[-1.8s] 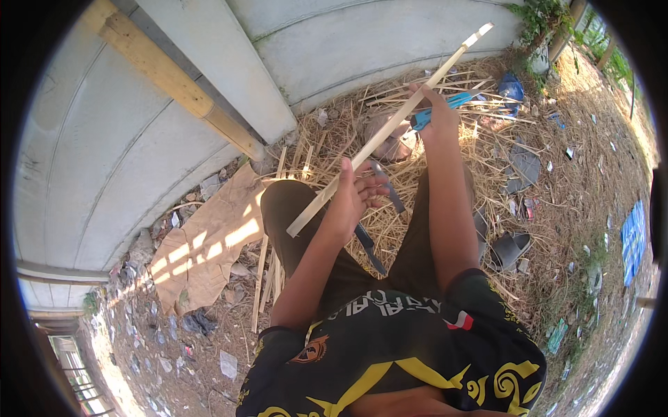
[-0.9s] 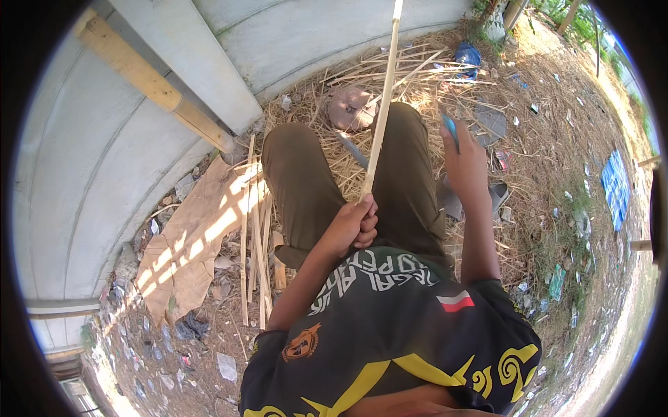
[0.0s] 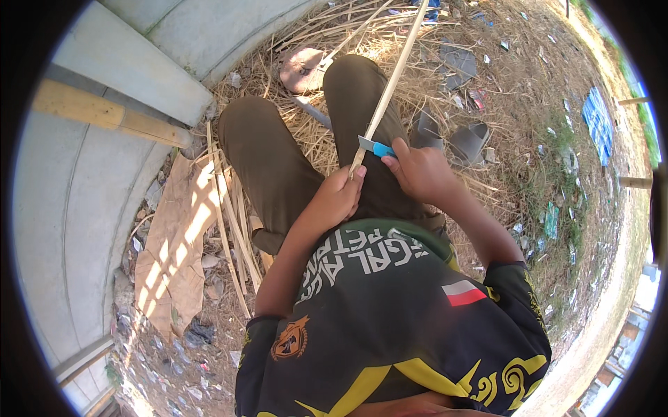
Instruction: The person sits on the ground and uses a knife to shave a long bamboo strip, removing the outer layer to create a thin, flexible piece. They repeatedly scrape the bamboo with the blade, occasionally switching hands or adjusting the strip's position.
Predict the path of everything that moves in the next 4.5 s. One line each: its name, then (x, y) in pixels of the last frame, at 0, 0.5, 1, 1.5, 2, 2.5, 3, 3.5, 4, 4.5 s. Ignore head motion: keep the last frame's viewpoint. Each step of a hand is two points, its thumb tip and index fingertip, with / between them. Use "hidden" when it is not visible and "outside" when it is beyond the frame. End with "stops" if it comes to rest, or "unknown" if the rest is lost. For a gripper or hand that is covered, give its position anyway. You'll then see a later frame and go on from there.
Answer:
long bamboo strip: (395, 79) (385, 107) (361, 149) (347, 194) (385, 155) (408, 113) (378, 137) (343, 171) (348, 168) (357, 153)
blue utility knife: (384, 151) (377, 144) (389, 132) (433, 122) (429, 134) (401, 146) (396, 137) (429, 129) (429, 128) (428, 119)
left hand: (364, 165)/(357, 189) (343, 188)/(331, 212) (298, 271)/(295, 293) (240, 327)/(237, 337) (298, 252)/(289, 258) (358, 184)/(348, 190) (300, 244)/(290, 250) (204, 319)/(201, 313) (212, 310)/(211, 305) (233, 278)/(233, 269)
right hand: (387, 159)/(403, 157) (378, 155)/(395, 155) (388, 143)/(402, 149) (425, 131)/(431, 144) (430, 143)/(435, 155) (401, 156)/(415, 160) (400, 147)/(412, 156) (427, 139)/(432, 151) (425, 136)/(437, 143) (436, 121)/(434, 148)

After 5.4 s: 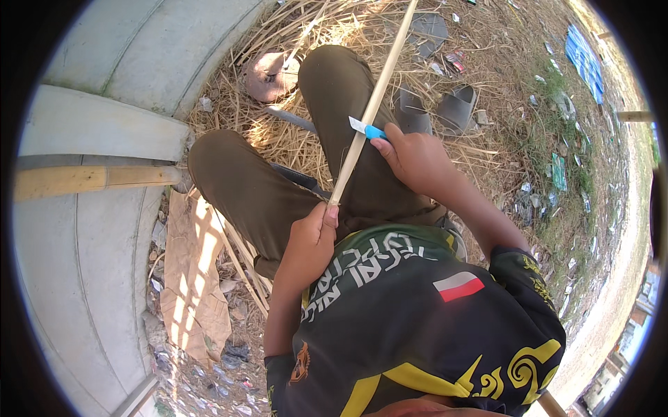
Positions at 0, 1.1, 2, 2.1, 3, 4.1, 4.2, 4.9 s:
long bamboo strip: (376, 99) (351, 198) (415, 95) (405, 101) (357, 187) (363, 193) (368, 185) (290, 124)
blue utility knife: (375, 133) (431, 130) (409, 153) (400, 158) (435, 160) (449, 149) (445, 146) (370, 205)
left hand: (334, 209)/(332, 229) (245, 364)/(248, 362) (351, 184)/(340, 192) (346, 195)/(336, 202) (242, 326)/(238, 337) (245, 320)/(244, 325) (253, 314)/(250, 315) (285, 155)/(280, 172)
right hand: (375, 144)/(396, 145) (412, 127)/(422, 140) (390, 151)/(409, 153) (388, 154)/(407, 155) (412, 149)/(427, 156) (443, 136)/(443, 159) (445, 131)/(446, 169) (397, 204)/(412, 196)

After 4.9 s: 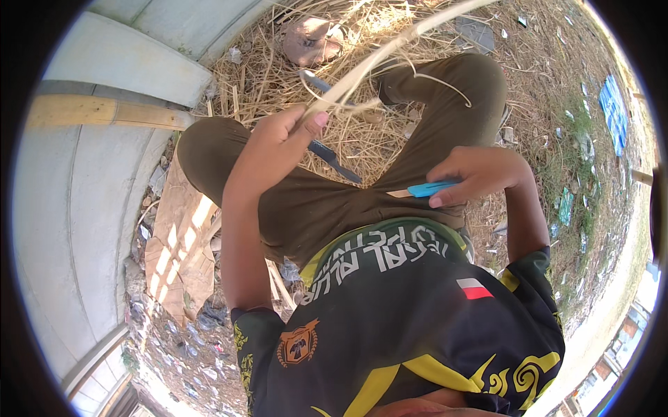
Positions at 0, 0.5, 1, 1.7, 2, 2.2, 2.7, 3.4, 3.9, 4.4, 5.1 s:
long bamboo strip: (339, 89) (256, 89) (260, 87) (345, 108) (356, 120) (353, 124) (355, 119) (352, 117) stops
blue utility knife: (428, 190) (362, 114) (360, 148) stops
large black knife: (328, 156) (328, 156) (382, 135) (563, 88) (454, 108) (438, 121) (437, 108) (511, 114) (477, 108) (494, 115) (435, 128)
left hand: (327, 119)/(315, 136) (254, 95)/(250, 121) (257, 93)/(253, 120) (333, 112)/(323, 128) (339, 130)/(324, 144) (328, 138)/(315, 151) (328, 132)/(313, 147) (326, 130)/(315, 146) (323, 132)/(309, 147) (324, 134)/(308, 150) (321, 137)/(314, 135)
right hand: (430, 195)/(442, 191) (346, 146)/(344, 141) (344, 166)/(346, 161) (544, 152)/(541, 170) (449, 164)/(450, 181) (443, 163)/(449, 177) (441, 164)/(445, 173) (464, 177)/(467, 186) (454, 180)/(455, 188) (462, 189)/(463, 196) (444, 178)/(449, 189)

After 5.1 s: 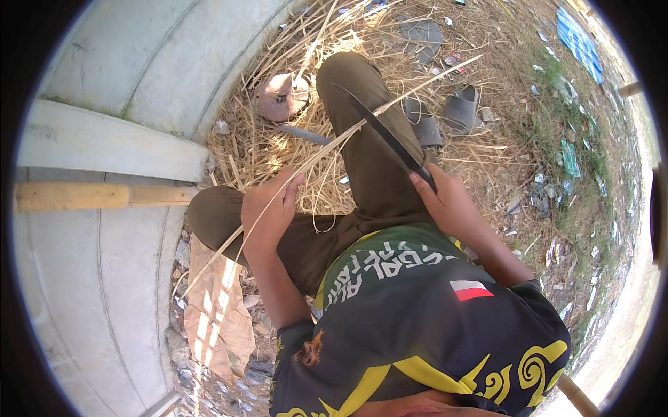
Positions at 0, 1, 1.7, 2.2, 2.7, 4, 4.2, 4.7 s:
long bamboo strip: (318, 156) (317, 156) (320, 156) (320, 158) (329, 162) (331, 150) stops
large black knife: (388, 136) (393, 129) (382, 146) (386, 179) (414, 174) (375, 133) (375, 135) (363, 134)
left hand: (299, 177)/(294, 177) (299, 175)/(290, 179) (299, 178)/(295, 192) (306, 197)/(301, 173) (336, 184)/(312, 153) (325, 179)/(330, 170) stops
right hand: (416, 178)/(428, 186) (421, 177)/(431, 187) (419, 187)/(435, 190) (429, 199)/(453, 192) (456, 192)/(478, 192) (405, 161)/(432, 163) (410, 161)/(436, 162) (399, 166)/(427, 165)

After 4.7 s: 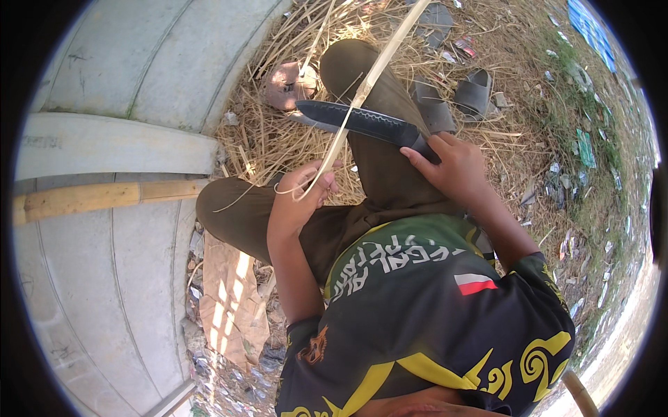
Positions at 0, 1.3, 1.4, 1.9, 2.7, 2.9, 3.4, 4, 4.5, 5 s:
long bamboo strip: (337, 146) (345, 147) (346, 147) (348, 144) (347, 151) (353, 147) (359, 153) (358, 145) (361, 125) (329, 142)
large black knife: (371, 124) (355, 105) (359, 107) (353, 101) (348, 140) (350, 117) (351, 135) (352, 120) (366, 79) (451, 50)
left hand: (334, 175)/(339, 164) (329, 182)/(334, 201) (331, 180)/(336, 203) (335, 176)/(339, 199) (335, 177)/(339, 199) (338, 177)/(341, 198) (344, 189)/(347, 211) (343, 188)/(345, 208) (342, 192)/(346, 213) (316, 225)/(327, 245)
right hand: (408, 157)/(438, 155) (389, 138)/(421, 139) (394, 137)/(424, 137) (390, 126)/(423, 127) (388, 138)/(420, 133) (389, 138)/(423, 137) (399, 141)/(431, 133) (396, 123)/(427, 119) (405, 95)/(434, 98) (440, 50)/(459, 77)

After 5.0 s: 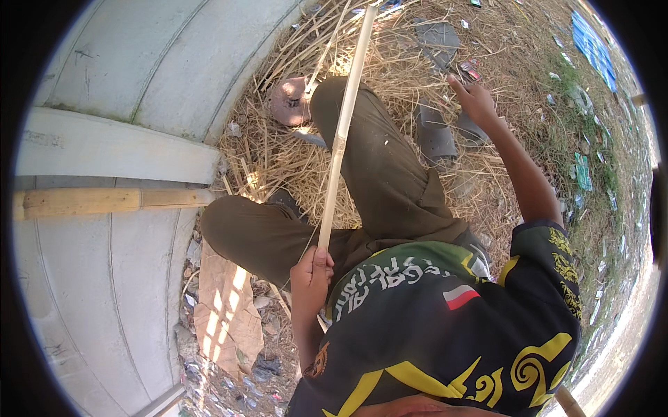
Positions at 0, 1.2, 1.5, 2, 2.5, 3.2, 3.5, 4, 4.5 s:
long bamboo strip: (336, 167) (256, 196) (262, 178) (276, 143) (289, 147) (287, 147) (293, 149) stops
blue utility knife: hidden (381, 181) (394, 165) (336, 54) (297, 133) (297, 86) (299, 103) (300, 98) (307, 97)
large black knife: (459, 77) (335, 165) stops
left hand: (320, 248)/(330, 267) (256, 200)/(260, 204) (260, 190)/(270, 191) (277, 147)/(291, 152) (290, 155)/(296, 162) (288, 158)/(290, 162) (292, 157)/(300, 162) stops
right hand: (449, 77)/(465, 104) (380, 186)/(381, 179) (389, 181)/(392, 176) (333, 60)/(339, 66) (298, 141)/(313, 129) (299, 92)/(316, 85) (302, 110)/(311, 105) (304, 104)/(316, 93) (302, 105)/(303, 97)

